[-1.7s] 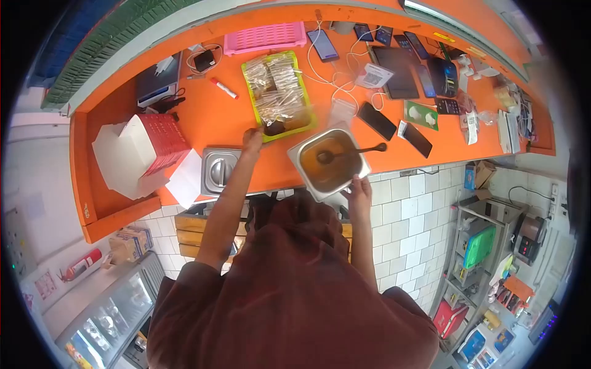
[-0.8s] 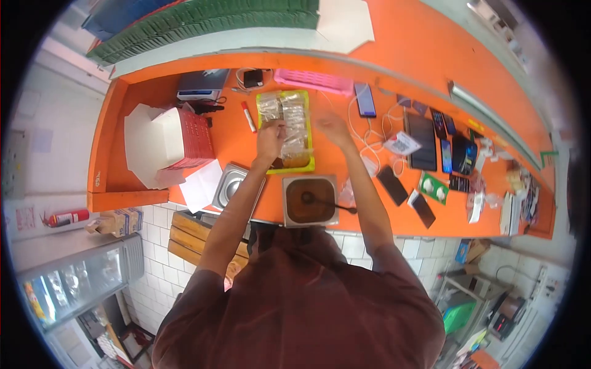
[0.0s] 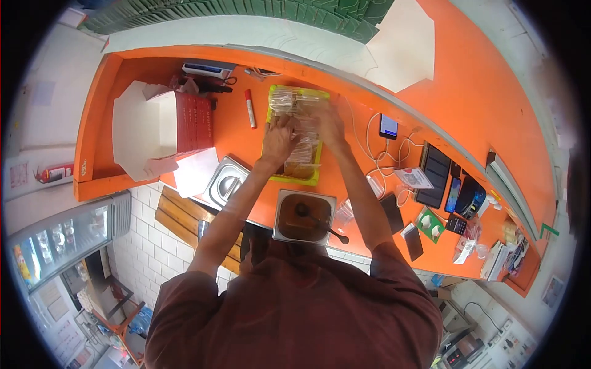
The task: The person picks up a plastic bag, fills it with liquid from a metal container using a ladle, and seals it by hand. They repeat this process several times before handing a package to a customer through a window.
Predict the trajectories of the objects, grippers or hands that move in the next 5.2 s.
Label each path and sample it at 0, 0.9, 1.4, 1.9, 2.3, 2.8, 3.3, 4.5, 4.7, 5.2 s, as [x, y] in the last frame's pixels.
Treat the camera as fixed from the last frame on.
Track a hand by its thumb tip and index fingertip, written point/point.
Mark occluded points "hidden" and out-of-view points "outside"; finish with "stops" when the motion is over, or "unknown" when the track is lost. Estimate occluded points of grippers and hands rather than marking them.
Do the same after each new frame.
small clear plastic bag: hidden hidden hidden hidden hidden hidden hidden [363, 236] [347, 249] [339, 266]
left hand: [296, 136]/[296, 125] [301, 158]/[303, 140] [299, 161]/[299, 149] [292, 159]/[302, 147] [296, 151]/[306, 141] [299, 152]/[297, 144] [301, 171]/[301, 164] [327, 230]/[326, 228] [330, 254]/[330, 254] [340, 267]/[336, 268]
right hand: [316, 122]/[312, 116] [316, 135]/[312, 123] [317, 133]/[315, 130] [317, 153]/[311, 143] [318, 147]/[313, 140] [312, 184]/[314, 172] [313, 159]/[315, 157] [373, 236]/[374, 236] [368, 252]/[367, 249] [407, 248]/[421, 239]

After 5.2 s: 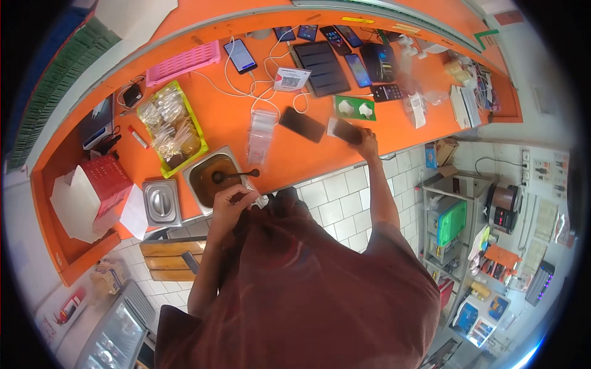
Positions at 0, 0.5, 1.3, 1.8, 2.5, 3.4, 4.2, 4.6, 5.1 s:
small dark ladle: [235, 174] [235, 174] [235, 174] [235, 174] [235, 174] [235, 174] [225, 179] [228, 180] [221, 177]
small clear plastic bag: [255, 196] [298, 175] [312, 169] [311, 179] [311, 180] [300, 192] [210, 225] [203, 212] [204, 210]
black smartphone: [348, 132] [334, 138] [334, 136] stops
left hand: [255, 195]/[254, 199] [301, 174]/[300, 177] [314, 165]/[312, 170] [310, 175]/[309, 179] [310, 176]/[305, 182] [299, 186]/[289, 179] [216, 223]/[207, 219] [205, 207]/[203, 204] [205, 207]/[204, 203]
right hand: [350, 144]/[356, 126] [331, 150]/[345, 133] [329, 150]/[344, 132] [317, 180]/[312, 173] [310, 177]/[315, 186] [303, 190]/[293, 185] [233, 179]/[233, 171] [231, 174]/[235, 172] [222, 173]/[226, 171]

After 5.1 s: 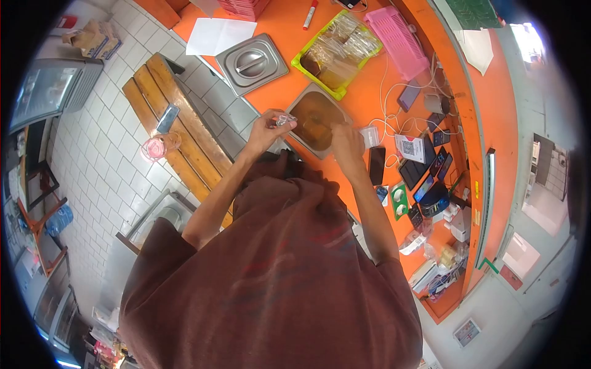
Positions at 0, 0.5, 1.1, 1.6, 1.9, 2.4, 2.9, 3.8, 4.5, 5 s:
small dark ladle: [326, 127] [325, 128] [323, 124] [323, 128] [326, 127] [324, 134] [323, 135] [323, 134] [322, 117] [319, 116]
right hand: [336, 129]/[335, 130] [338, 130]/[336, 133] [335, 130]/[334, 131] [336, 132]/[335, 135] [338, 129]/[338, 132] [335, 138]/[337, 142] [336, 137]/[337, 139] [333, 132]/[334, 136] [334, 122]/[333, 123] [327, 122]/[326, 122]

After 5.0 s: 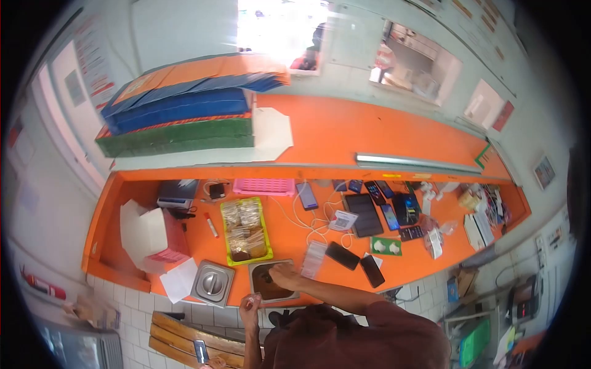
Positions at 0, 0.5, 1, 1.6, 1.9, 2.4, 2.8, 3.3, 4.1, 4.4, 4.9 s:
small dark ladle: [271, 277] hidden hidden [288, 281] [287, 276] [287, 276] [287, 276] [287, 276] [287, 276] [287, 276] [273, 269]
small clear plastic bag: [254, 301] [258, 302] [268, 302] [280, 301] [277, 304] [279, 303] [279, 300] [279, 305] [272, 306] [265, 303] [260, 300]
left hand: [259, 298]/[256, 296] [260, 299]/[257, 297] [271, 296]/[266, 297] [284, 296]/[275, 297] [281, 298]/[275, 300] [280, 296]/[274, 298] [282, 293]/[275, 295] [277, 297]/[274, 298] [272, 301]/[270, 300] [265, 298]/[265, 298] [263, 295]/[264, 295]
right hand: [276, 276]/[277, 276] [277, 282]/[278, 281] [302, 284]/[296, 281] [321, 290]/[312, 284] [371, 248]/[368, 249] [408, 121]/[412, 105] [405, 120]/[411, 103] [410, 120]/[414, 109] [304, 284]/[299, 272] [295, 283]/[297, 274] [274, 269]/[269, 265]

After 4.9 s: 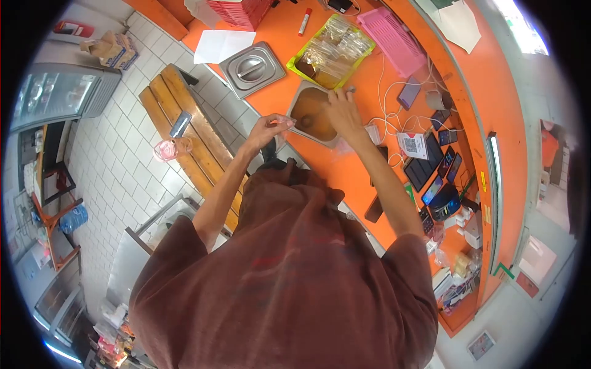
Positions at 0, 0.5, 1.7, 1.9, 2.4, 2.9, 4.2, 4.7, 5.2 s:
small dark ladle: [323, 110] [333, 112] [327, 121] [322, 120] [323, 119] [323, 121] [320, 120] [330, 120] [327, 114]
right hand: [325, 111]/[326, 103] [340, 120]/[341, 119] [334, 126]/[335, 131] [328, 120]/[329, 125] [334, 123]/[334, 127] [328, 120]/[329, 124] [325, 117]/[325, 119] [337, 122]/[339, 126] [333, 119]/[334, 123]

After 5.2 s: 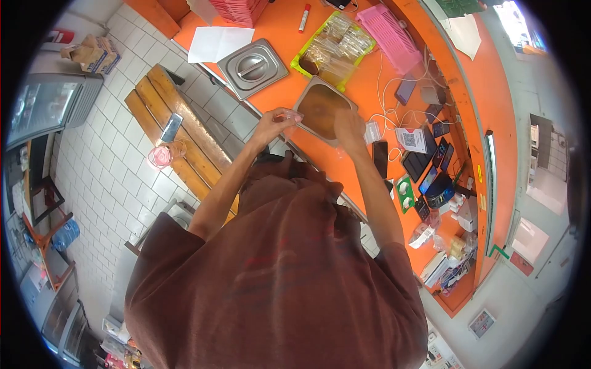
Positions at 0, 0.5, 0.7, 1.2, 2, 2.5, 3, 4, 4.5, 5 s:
square metal container: [325, 111] [325, 111] [325, 111] [325, 111] [325, 111] [325, 111] [325, 111] [335, 120] [322, 127] [317, 123]
small dark ladle: [332, 113] [335, 110] [330, 122] [330, 129] [337, 119] [341, 138] [339, 149] [346, 140] [330, 145] [337, 138]
small clear plastic bag: [289, 119] [290, 119] [289, 119] [288, 116] [300, 107] [309, 113] [307, 113] [327, 104] [309, 106] [275, 105]
left hand: [298, 119]/[297, 117] [298, 118]/[299, 116] [298, 119]/[299, 117] [298, 116]/[298, 115] [310, 114]/[307, 107] [318, 122]/[317, 112] [318, 122]/[316, 113] [338, 114]/[334, 108] [321, 114]/[318, 108] [288, 111]/[283, 101]
right hand: [340, 119]/[340, 122] [344, 115]/[343, 117] [337, 122]/[338, 126] [340, 126]/[340, 128] [344, 123]/[342, 121] [347, 142]/[349, 143] [341, 150]/[338, 152] [353, 140]/[355, 139] [336, 150]/[333, 151] [345, 150]/[341, 147]

